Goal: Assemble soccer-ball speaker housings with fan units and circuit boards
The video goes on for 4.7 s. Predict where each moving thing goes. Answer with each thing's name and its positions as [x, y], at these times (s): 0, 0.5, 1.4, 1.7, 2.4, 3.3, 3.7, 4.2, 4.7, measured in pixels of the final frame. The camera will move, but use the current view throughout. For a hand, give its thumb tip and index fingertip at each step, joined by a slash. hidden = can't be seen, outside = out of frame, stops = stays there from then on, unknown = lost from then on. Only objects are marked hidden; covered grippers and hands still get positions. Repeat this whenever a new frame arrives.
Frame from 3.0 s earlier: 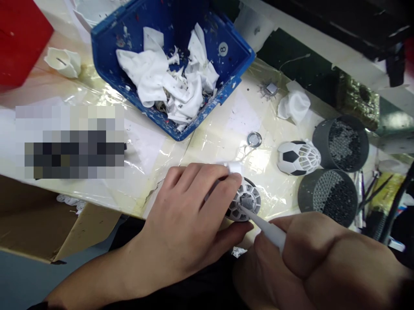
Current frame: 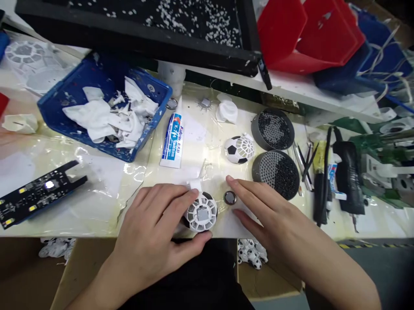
small round blue-faced cap: [230, 197] [231, 201] [233, 201] [232, 201] [214, 213] [204, 213] [203, 212] [206, 210] [204, 226]
left hand: [201, 220]/[197, 196] [202, 220]/[197, 195] [204, 219]/[197, 194] [203, 220]/[197, 195] [205, 223]/[200, 192] [204, 224]/[198, 191] [206, 225]/[198, 192] [203, 223]/[198, 195] [200, 234]/[193, 206]
right hand: [242, 213]/[227, 181] [234, 209]/[220, 196] [236, 209]/[231, 183] [237, 210]/[228, 185] [222, 224]/[207, 201] [212, 225]/[198, 206] [212, 226]/[199, 213] [217, 232]/[197, 217] [207, 228]/[211, 194]

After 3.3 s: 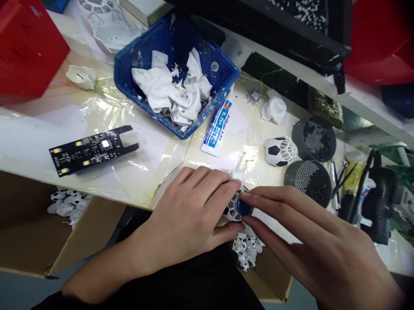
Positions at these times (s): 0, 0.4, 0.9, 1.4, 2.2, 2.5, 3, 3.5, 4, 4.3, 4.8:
soccer-ball housing with fan and wire: [235, 205] [234, 205] [235, 204] [246, 209] [298, 239] [299, 249] [300, 249] [281, 228] [283, 221] [291, 231] [293, 233]
small round blue-faced cap: [245, 206] [243, 205] [242, 204] [245, 219] [300, 270] [300, 279] [300, 281] [285, 251] [288, 240] [297, 254] [300, 254]
left hand: [242, 216]/[238, 184] [244, 219]/[239, 185] [239, 216]/[239, 187] [242, 225]/[250, 196] [298, 285]/[290, 195] [297, 297]/[295, 203] [276, 285]/[302, 203] [273, 260]/[288, 200] [281, 249]/[296, 195] [295, 264]/[307, 205] [287, 256]/[297, 203]
right hand: [257, 219]/[244, 198] [259, 220]/[242, 205] [255, 228]/[238, 208] [247, 222]/[266, 189] [268, 261]/[320, 214] [277, 268]/[324, 223] [294, 285]/[323, 228] [274, 250]/[279, 208] [283, 236]/[279, 198] [295, 252]/[287, 205] [283, 249]/[294, 205]

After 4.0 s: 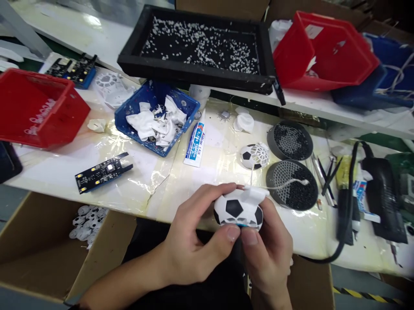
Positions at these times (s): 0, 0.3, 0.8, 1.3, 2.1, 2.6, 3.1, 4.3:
soccer-ball housing with fan and wire: [239, 211] [240, 217] [244, 219] [245, 226] [236, 240] [228, 242] [224, 243] [218, 248]
small round blue-faced cap: [242, 226] [243, 234] [249, 235] [236, 241] hidden hidden hidden hidden
left hand: [238, 234]/[240, 187] [242, 242]/[243, 193] [235, 235]/[241, 193] [239, 271]/[233, 188] [229, 219]/[245, 198] [222, 217]/[233, 190] [223, 214]/[241, 196] [236, 229]/[235, 222]
right hand: [241, 224]/[239, 194] [244, 233]/[241, 198] [242, 235]/[249, 198] [228, 245]/[255, 200] [252, 220]/[259, 206] [254, 202]/[245, 187] [238, 209]/[236, 206] [227, 215]/[232, 210]

